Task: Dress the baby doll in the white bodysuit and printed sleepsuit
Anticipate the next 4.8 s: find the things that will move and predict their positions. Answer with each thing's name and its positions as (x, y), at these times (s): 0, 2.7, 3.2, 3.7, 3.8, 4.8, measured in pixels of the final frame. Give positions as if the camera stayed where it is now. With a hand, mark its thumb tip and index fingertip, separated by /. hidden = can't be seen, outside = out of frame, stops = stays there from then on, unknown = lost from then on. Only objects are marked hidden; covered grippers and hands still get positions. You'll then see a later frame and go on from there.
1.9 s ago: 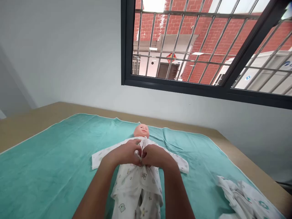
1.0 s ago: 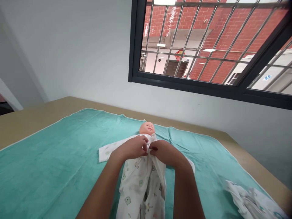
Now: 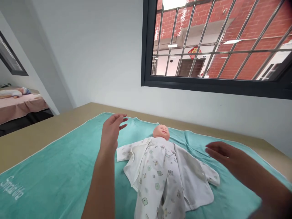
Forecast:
baby doll: (160, 169) (160, 169) (160, 169) (160, 169) (160, 169) (163, 155)
white baby top with small faint prints: (182, 173) (182, 173) (189, 177) (193, 180) (194, 181) (191, 175)

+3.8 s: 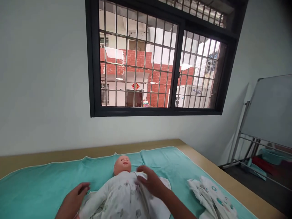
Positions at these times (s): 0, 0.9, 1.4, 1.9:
baby doll: (123, 198) (118, 191) (119, 199) (120, 217)
white baby top with small faint prints: (151, 200) (150, 195) (147, 196) (151, 208)
left hand: (90, 187)/(92, 187) (140, 190)/(143, 177) (129, 174)/(132, 174) (135, 183)/(138, 181)
right hand: (140, 180)/(137, 174) (164, 176)/(163, 180) (169, 174)/(167, 179) (167, 174)/(166, 179)

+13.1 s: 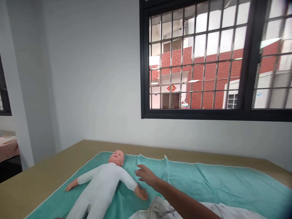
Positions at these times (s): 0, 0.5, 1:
white baby top with small faint prints: (219, 213) outside outside
right hand: (137, 172)/(136, 167) outside outside

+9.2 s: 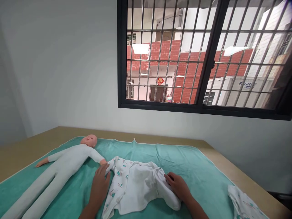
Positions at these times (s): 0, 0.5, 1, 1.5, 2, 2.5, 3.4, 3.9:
white baby top with teal prints: (138, 186) (142, 185) (142, 185) (143, 188) (140, 187) (141, 188) (142, 191) (141, 179)
left hand: (109, 172)/(110, 165) outside/(144, 203) (138, 209)/(132, 217) (141, 205)/(134, 217) (139, 207)/(134, 213) (140, 206)/(134, 214) (115, 178)/(116, 170) unknown
right hand: (166, 174)/(168, 182) (173, 172)/(171, 172) (177, 173)/(176, 172) (172, 187)/(165, 177) (175, 167)/(170, 164) (173, 184)/(172, 181) (175, 188)/(173, 185) (179, 172)/(177, 170)

